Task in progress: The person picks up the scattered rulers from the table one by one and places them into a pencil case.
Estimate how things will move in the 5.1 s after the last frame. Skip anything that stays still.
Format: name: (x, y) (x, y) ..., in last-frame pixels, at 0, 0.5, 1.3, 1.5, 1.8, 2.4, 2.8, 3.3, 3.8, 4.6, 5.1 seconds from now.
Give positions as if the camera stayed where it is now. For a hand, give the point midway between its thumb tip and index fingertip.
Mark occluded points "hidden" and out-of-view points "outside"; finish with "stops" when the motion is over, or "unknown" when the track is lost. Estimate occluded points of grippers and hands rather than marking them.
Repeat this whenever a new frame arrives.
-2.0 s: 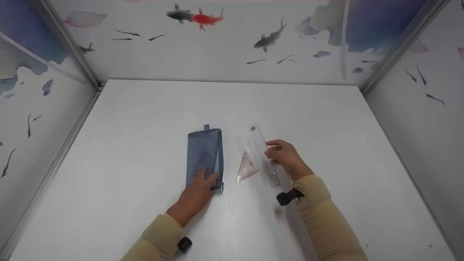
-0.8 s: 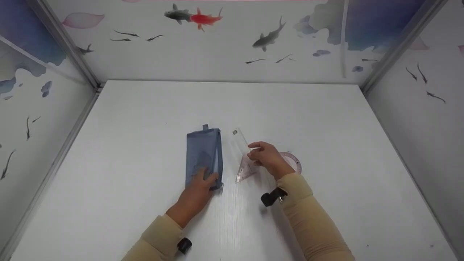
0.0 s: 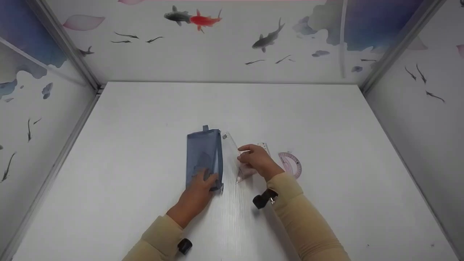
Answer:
clear ruler with dark logo: (235, 154) (229, 155) (221, 157) (219, 157) (216, 157) hidden hidden hidden hidden hidden hidden
right hand: (241, 155) (236, 155) (228, 155) (227, 156) (226, 156) (223, 155) (224, 155) (229, 151) (233, 150) (238, 151) (244, 154)

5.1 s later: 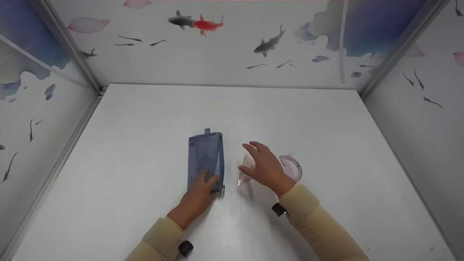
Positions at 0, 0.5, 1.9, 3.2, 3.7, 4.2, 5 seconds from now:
right hand: (245, 156) (253, 157) (279, 155) (291, 156) (294, 158) stops

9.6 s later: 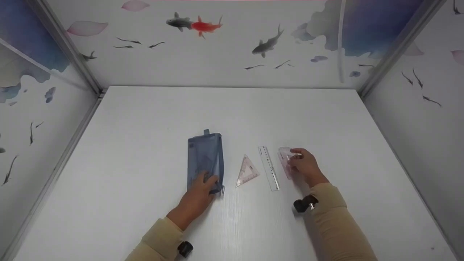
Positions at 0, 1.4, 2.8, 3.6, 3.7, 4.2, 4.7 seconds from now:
pink protractor: (288, 162) (276, 155) (258, 153) (242, 156) (240, 156) (234, 156) (229, 156)
right hand: (293, 157) (281, 151) (263, 147) (247, 151) (245, 151) (239, 152) (234, 152)

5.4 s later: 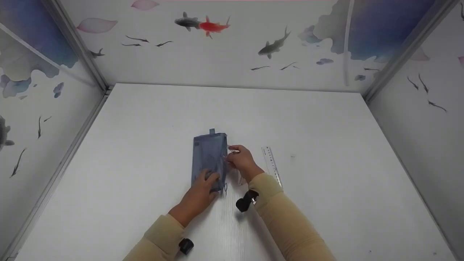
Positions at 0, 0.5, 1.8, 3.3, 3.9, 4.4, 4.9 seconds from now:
right hand: (231, 153) (226, 155) (230, 153) (251, 147) (256, 149) (263, 152) (269, 156)

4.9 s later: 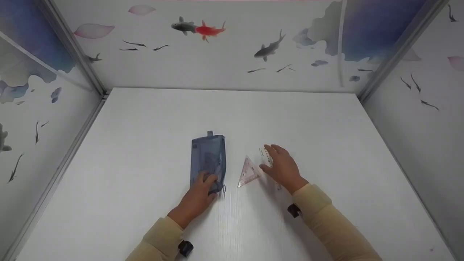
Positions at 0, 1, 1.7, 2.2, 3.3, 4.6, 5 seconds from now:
right hand: (266, 157) (276, 163) (278, 167) (278, 169) (276, 173) stops

